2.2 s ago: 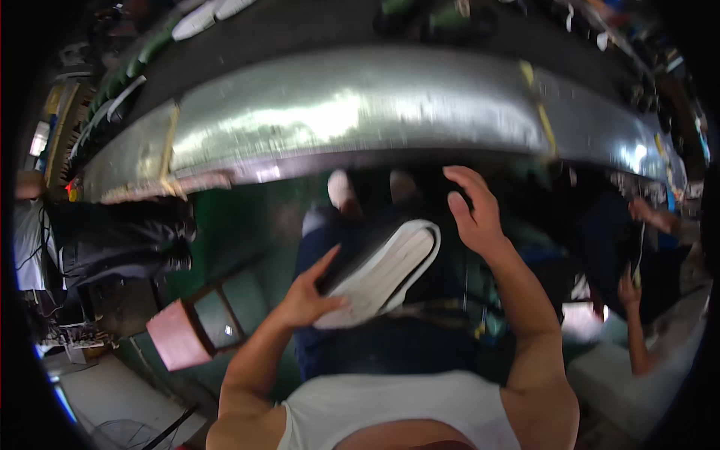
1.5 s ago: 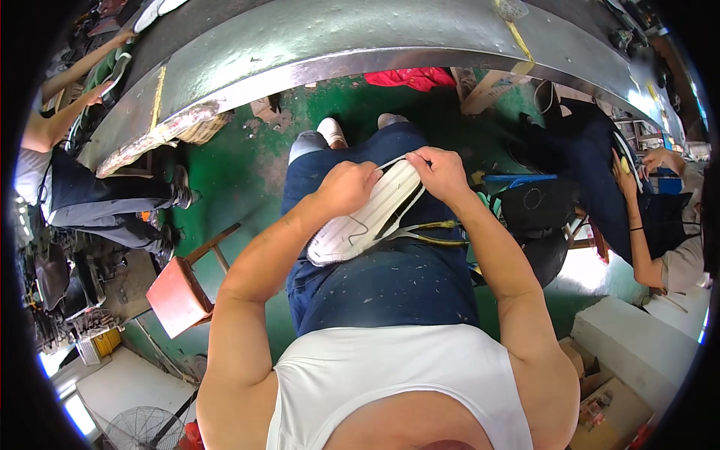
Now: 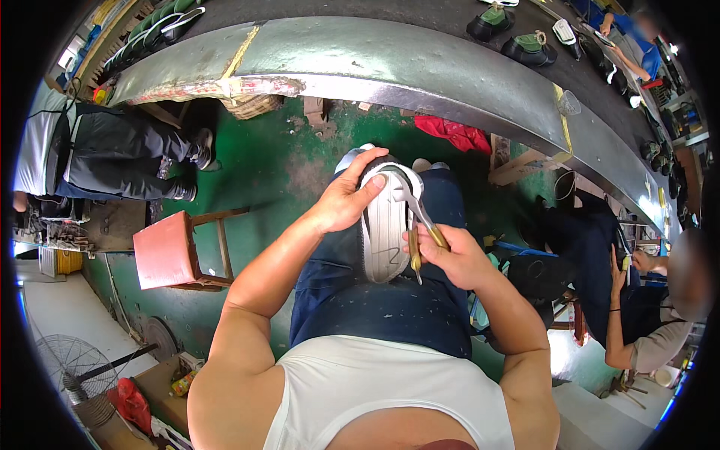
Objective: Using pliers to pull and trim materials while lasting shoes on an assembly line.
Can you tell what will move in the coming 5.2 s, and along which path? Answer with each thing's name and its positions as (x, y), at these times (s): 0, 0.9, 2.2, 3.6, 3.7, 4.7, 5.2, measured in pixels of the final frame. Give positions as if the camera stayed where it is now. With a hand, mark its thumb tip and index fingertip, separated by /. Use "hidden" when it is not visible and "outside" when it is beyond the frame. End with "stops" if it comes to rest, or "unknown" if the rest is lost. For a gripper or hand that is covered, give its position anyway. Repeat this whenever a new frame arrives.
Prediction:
black shoe with white insole on a green last: (385, 223) (387, 224) (418, 221) (425, 219) (425, 220) (423, 211) (416, 215)
metal lasting pliers with yellowish handles: (420, 223) (420, 217) (454, 242) (445, 222) (446, 224) (457, 227) (466, 229)
left hand: (383, 179)/(386, 152) (386, 181)/(388, 157) (395, 246)/(403, 209) (411, 223)/(417, 200) (413, 225)/(422, 201) (392, 246)/(395, 201) (442, 159)/(430, 166)
right hand: (422, 243)/(410, 238) (432, 249)/(432, 236) (456, 257)/(461, 252) (454, 241)/(457, 226) (455, 242)/(459, 231) (449, 246)/(449, 243) (459, 254)/(458, 249)

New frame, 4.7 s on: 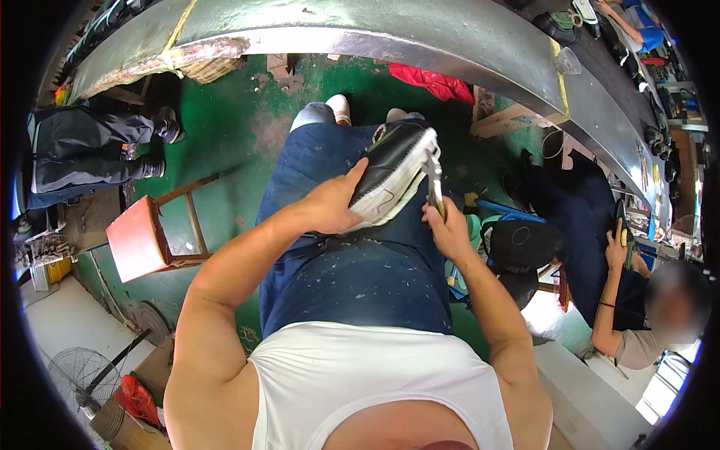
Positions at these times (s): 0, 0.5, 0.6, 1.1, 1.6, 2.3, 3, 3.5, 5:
metal lasting pliers with yellowish handles: (435, 189) (445, 192) (433, 198) (414, 173) (410, 184) (398, 182) (422, 142) (421, 159) (401, 238)
left hand: (359, 215)/(362, 163) (416, 115)/(403, 121) (389, 115)/(401, 137) (375, 147)/(391, 144) (389, 152)/(380, 132) (379, 160)/(389, 137) (390, 163)/(405, 148) (393, 165)/(386, 146) (389, 179)/(380, 147)
right hand: (426, 212)/(426, 208) (437, 221)/(436, 215) (435, 225)/(435, 212) (427, 201)/(439, 195) (410, 210)/(406, 206) (399, 195)/(386, 198) (431, 154)/(433, 175) (428, 181)/(435, 190) (415, 256)/(418, 248)

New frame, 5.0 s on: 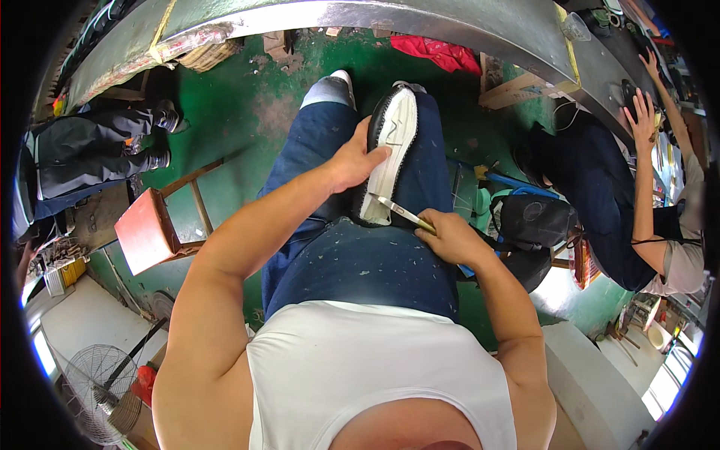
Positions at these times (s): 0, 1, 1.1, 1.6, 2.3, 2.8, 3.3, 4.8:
black shoe with white insole on a green last: (389, 154) (388, 156) (390, 153) (316, 38) outside outside outside hidden
metal lasting pliers with yellowish handles: (405, 214) (413, 120) (423, 127) outside outside outside outside (389, 171)
black shoe with white insole on a green last: hidden hidden hidden outside outside outside outside (329, 164)
left hand: (389, 153)/(379, 121) (383, 195)/(363, 138) (382, 178)/(364, 134) (304, 40)/(311, 30) outside outside outside (340, 127)/(340, 78)
right hand: (420, 233)/(423, 224) (420, 126)/(421, 149) (425, 127)/(421, 151) (477, 7)/(492, 4) outside outside outside (396, 208)/(391, 193)

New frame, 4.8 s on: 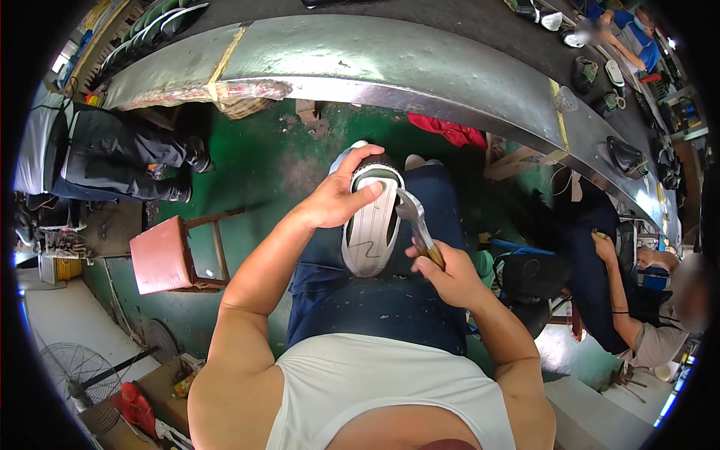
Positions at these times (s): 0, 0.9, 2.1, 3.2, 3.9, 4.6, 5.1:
metal lasting pliers with yellowish handles: (420, 228) (380, 190) hidden (418, 235) stops
black shoe with white insole on a green last: (372, 219) (354, 212) (417, 254) (411, 203) (408, 207) (405, 201) (398, 181)
left hand: (381, 191)/(382, 151) (344, 157)/(345, 144) (401, 222)/(399, 195) (394, 235)/(415, 206) (392, 247)/(413, 226) (393, 233)/(406, 202) (397, 216)/(388, 159)
right hand: (420, 260)/(415, 249) (390, 213)/(390, 198) (434, 248)/(411, 247) (425, 205)/(430, 191) (423, 219)/(421, 190) (413, 209)/(406, 172) (407, 206)/(406, 145)

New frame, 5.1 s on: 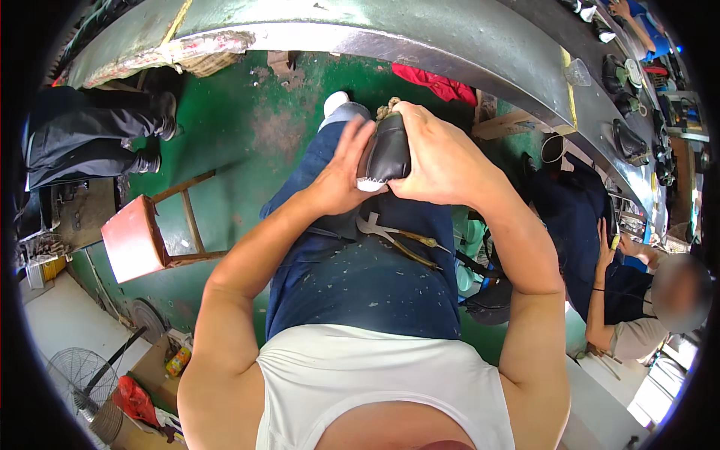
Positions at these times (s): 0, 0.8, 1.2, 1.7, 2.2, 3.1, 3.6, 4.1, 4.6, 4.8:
metal lasting pliers with yellowish handles: (394, 236) (402, 246) (438, 234) (407, 215) (404, 215) (425, 169) (404, 190) (454, 198) (448, 199) (435, 207)
black shoe with white insole on a green last: (385, 150) (385, 183) (385, 187) (395, 193) (393, 182) (393, 183) (390, 183) (407, 161) (395, 179) (393, 183)
left hand: (381, 185)/(371, 120) (385, 174)/(378, 171) (360, 192)/(382, 179) (371, 203)/(380, 178) (360, 169)/(364, 168) (384, 199)/(398, 168) (371, 197)/(362, 171) (366, 191)/(390, 124) (410, 179)/(406, 137) (389, 179)/(386, 155)
right hand: (395, 179)/(396, 106) (426, 262)/(421, 240) (440, 269)/(436, 260) (429, 235)/(433, 223) (419, 241)/(420, 207) (426, 188)/(430, 184) (412, 214)/(415, 210) (448, 215)/(431, 215) (440, 217)/(433, 216) (431, 232)/(428, 229)

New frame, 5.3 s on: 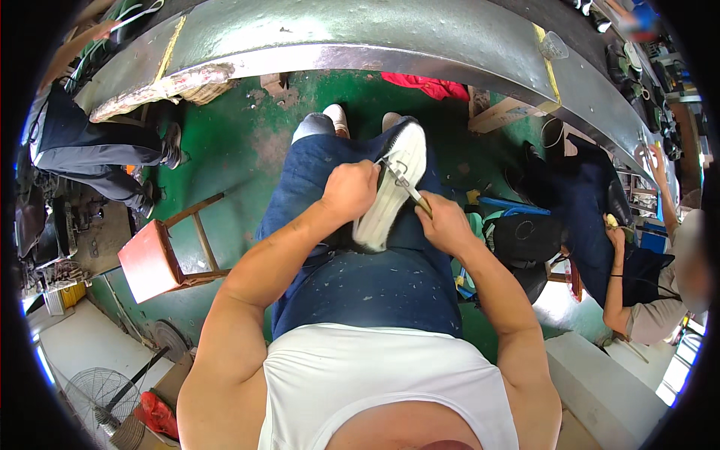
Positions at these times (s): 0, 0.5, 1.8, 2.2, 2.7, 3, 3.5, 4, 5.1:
metal lasting pliers with yellowish handles: (409, 189) (422, 185) (420, 198) (431, 153) (410, 212) (400, 211) (408, 238) (422, 249) (431, 195)
black shoe with white insole on a green last: (390, 186) (394, 189) (385, 189) (385, 187) (383, 186) (380, 187) (393, 186) (393, 189) outside
left hand: (378, 172)/(368, 179) (387, 177)/(374, 184) (400, 164)/(392, 152) (402, 163)/(392, 153) (399, 165)/(385, 155) (394, 164)/(382, 157) (390, 196)/(370, 158) (380, 228)/(361, 181) outside
right hand: (415, 218)/(416, 216) (429, 205)/(433, 212) (426, 213)/(412, 216) (430, 178)/(428, 190) (423, 233)/(431, 225) (410, 229)/(416, 215) (421, 255)/(429, 245) (434, 248)/(433, 266) (441, 203)/(424, 217)

